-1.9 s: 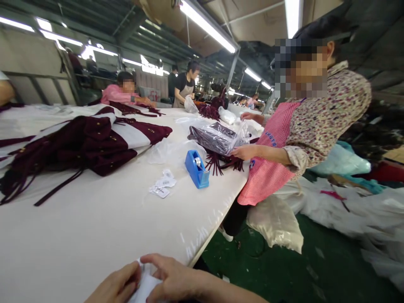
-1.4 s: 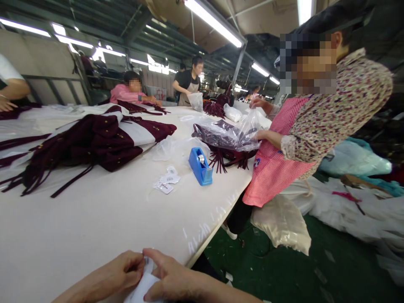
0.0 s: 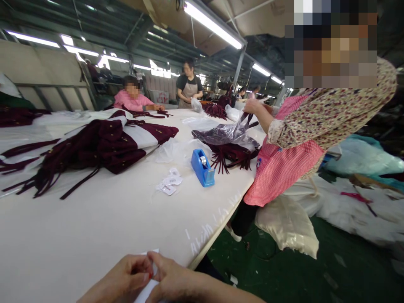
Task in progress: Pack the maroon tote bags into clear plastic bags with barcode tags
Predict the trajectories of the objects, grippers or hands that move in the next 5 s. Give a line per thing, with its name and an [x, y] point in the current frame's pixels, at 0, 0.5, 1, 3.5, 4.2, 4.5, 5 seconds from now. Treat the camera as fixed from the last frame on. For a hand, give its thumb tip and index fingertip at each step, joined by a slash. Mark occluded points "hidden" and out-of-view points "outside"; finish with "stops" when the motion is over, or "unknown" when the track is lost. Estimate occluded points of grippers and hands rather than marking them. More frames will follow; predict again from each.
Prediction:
stack of white barcode tags: [149, 280] [151, 298] [153, 289] [160, 255] [158, 246] [160, 242] [154, 242]
left hand: [151, 277]/[145, 280] [146, 287]/[146, 287] [146, 286]/[146, 276] [148, 263]/[155, 255] [146, 242]/[144, 240] [153, 228]/[156, 231] [147, 221]/[160, 226]
right hand: outside/[148, 252] [150, 295]/[153, 264] [152, 287]/[157, 284] [161, 257]/[166, 253] [161, 247]/[166, 240] [161, 242]/[165, 239] [158, 248]/[163, 238]

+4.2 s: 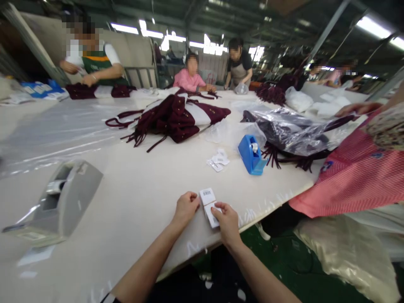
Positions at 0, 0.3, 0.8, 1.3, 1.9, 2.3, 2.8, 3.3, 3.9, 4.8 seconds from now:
stack of white barcode tags: [210, 207] [212, 205] [210, 203] [209, 206] [215, 213] [215, 219] [219, 222] [227, 212] [237, 200] [244, 164]
left hand: [201, 200]/[199, 198] [208, 192]/[209, 195] [204, 186]/[214, 193] [207, 189]/[214, 196] [224, 213]/[223, 215] [224, 223]/[223, 223] [231, 222]/[229, 226] [238, 221]/[237, 219] [245, 199]/[240, 201] [222, 198]/[216, 193]
right hand: [213, 209]/[215, 206] [214, 205]/[214, 205] [215, 208]/[216, 202] [214, 211]/[220, 206] [219, 206]/[216, 199] [219, 213]/[222, 214] [224, 211]/[225, 215] [230, 199]/[228, 197] [237, 190]/[237, 187] [246, 163]/[247, 156]

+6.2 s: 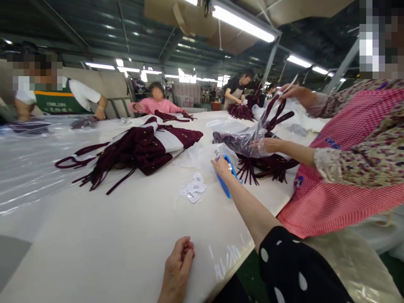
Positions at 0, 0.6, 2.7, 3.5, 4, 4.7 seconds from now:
clear plastic bag filled with maroon totes: [243, 141] [243, 141] [243, 141] [252, 137] [251, 139] [254, 134]
left hand: [191, 247]/[190, 239] [191, 248]/[193, 239] [236, 142]/[230, 140] [264, 156]/[264, 145] [259, 150]/[259, 154] [263, 140]/[262, 146]
right hand: [215, 159]/[218, 156] [192, 197]/[194, 197] [268, 162]/[268, 163] [268, 161]/[265, 165] [268, 154]/[264, 156] [269, 144]/[270, 146]

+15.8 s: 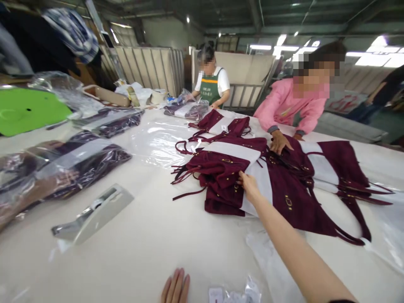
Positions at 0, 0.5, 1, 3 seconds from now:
empty clear plastic bag: [161, 143] [161, 143] [161, 143] [149, 186]
right hand: [239, 171]/[237, 176] [193, 241]/[196, 232] [167, 243]/[183, 231] [171, 242]/[184, 231]

